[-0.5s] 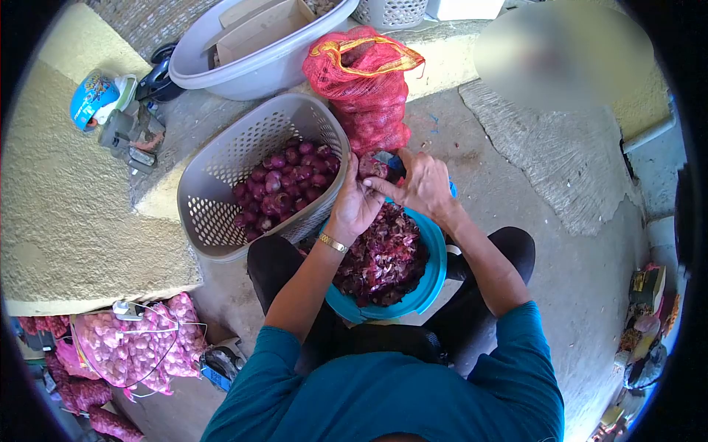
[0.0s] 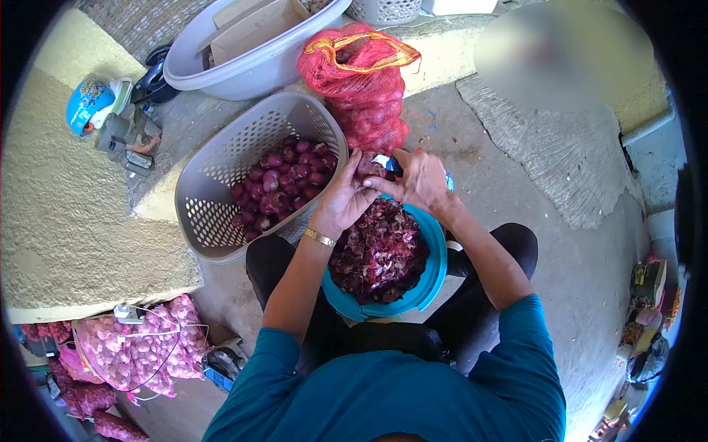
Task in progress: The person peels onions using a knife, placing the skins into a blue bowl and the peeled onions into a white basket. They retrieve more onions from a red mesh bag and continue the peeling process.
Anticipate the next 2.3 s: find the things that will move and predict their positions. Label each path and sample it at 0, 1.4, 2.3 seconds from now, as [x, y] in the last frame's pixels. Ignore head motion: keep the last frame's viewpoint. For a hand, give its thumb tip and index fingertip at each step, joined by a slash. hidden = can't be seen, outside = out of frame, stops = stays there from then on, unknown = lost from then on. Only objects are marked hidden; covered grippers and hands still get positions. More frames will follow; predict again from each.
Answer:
red onion: [371, 168] [357, 163] [351, 169]
blue-handled knife: [391, 165] [378, 171] [371, 180]
left hand: [353, 152]/[372, 154] [334, 146]/[352, 124] [326, 155]/[343, 143]
right hand: [367, 186]/[398, 166] [357, 181]/[376, 176] [353, 184]/[369, 188]

